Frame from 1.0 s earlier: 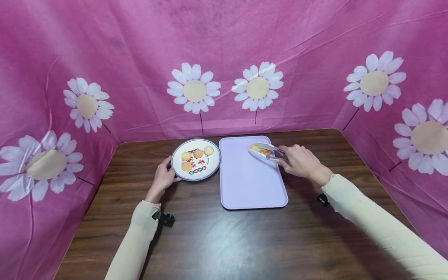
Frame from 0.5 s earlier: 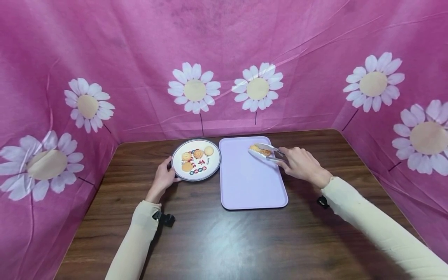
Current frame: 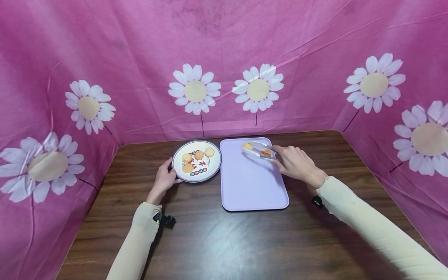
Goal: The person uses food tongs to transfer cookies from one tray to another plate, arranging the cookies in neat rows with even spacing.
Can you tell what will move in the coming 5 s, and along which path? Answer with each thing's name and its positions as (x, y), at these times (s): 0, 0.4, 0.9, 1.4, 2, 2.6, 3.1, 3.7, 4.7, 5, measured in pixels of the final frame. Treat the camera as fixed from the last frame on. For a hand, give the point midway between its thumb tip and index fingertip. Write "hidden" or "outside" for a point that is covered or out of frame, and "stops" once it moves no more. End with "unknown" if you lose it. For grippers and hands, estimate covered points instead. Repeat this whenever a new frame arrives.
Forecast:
white-tipped metal food tongs: (262, 153) (252, 152) (236, 156) (225, 161) (217, 165) (217, 165) (219, 162) (250, 157) (272, 159) (269, 160)
round golden-yellow cookie: (248, 146) (237, 146) (219, 152) (209, 159) (201, 163) stops
right hand: (277, 156) (267, 156) (248, 161) (238, 165) (229, 168) (229, 169) (231, 165) (262, 160) (288, 164) (284, 164)

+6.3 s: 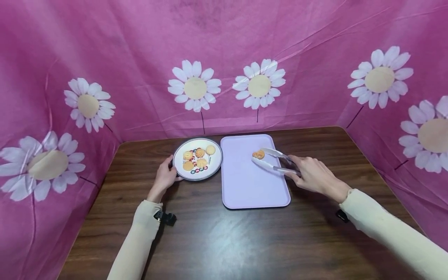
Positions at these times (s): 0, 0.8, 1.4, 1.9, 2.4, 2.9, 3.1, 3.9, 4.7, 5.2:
white-tipped metal food tongs: (276, 162) (276, 158) (272, 156) (258, 155) (243, 156) (232, 158) (232, 158) (227, 157) (228, 157) (242, 151)
round orange-brown cookie: (259, 154) (260, 151) (256, 148) (242, 150) (226, 151) (217, 156) (216, 156) (214, 158) stops
right hand: (292, 167) (292, 163) (289, 162) (275, 160) (257, 160) (247, 161) (246, 161) (241, 160) (241, 160) (254, 155)

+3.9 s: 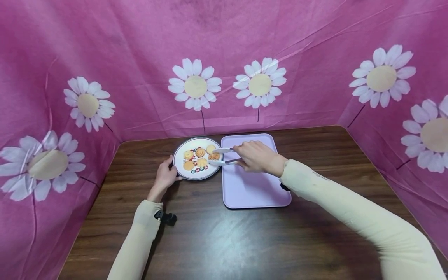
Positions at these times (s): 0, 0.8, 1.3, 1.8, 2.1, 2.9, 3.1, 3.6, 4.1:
white-tipped metal food tongs: (227, 156) (229, 156) (242, 150) (265, 153) (275, 151) (299, 153) (302, 155) stops
right hand: (241, 160) (242, 160) (254, 154) (279, 157) (289, 156) (315, 158) (319, 160) (319, 163) (318, 164)

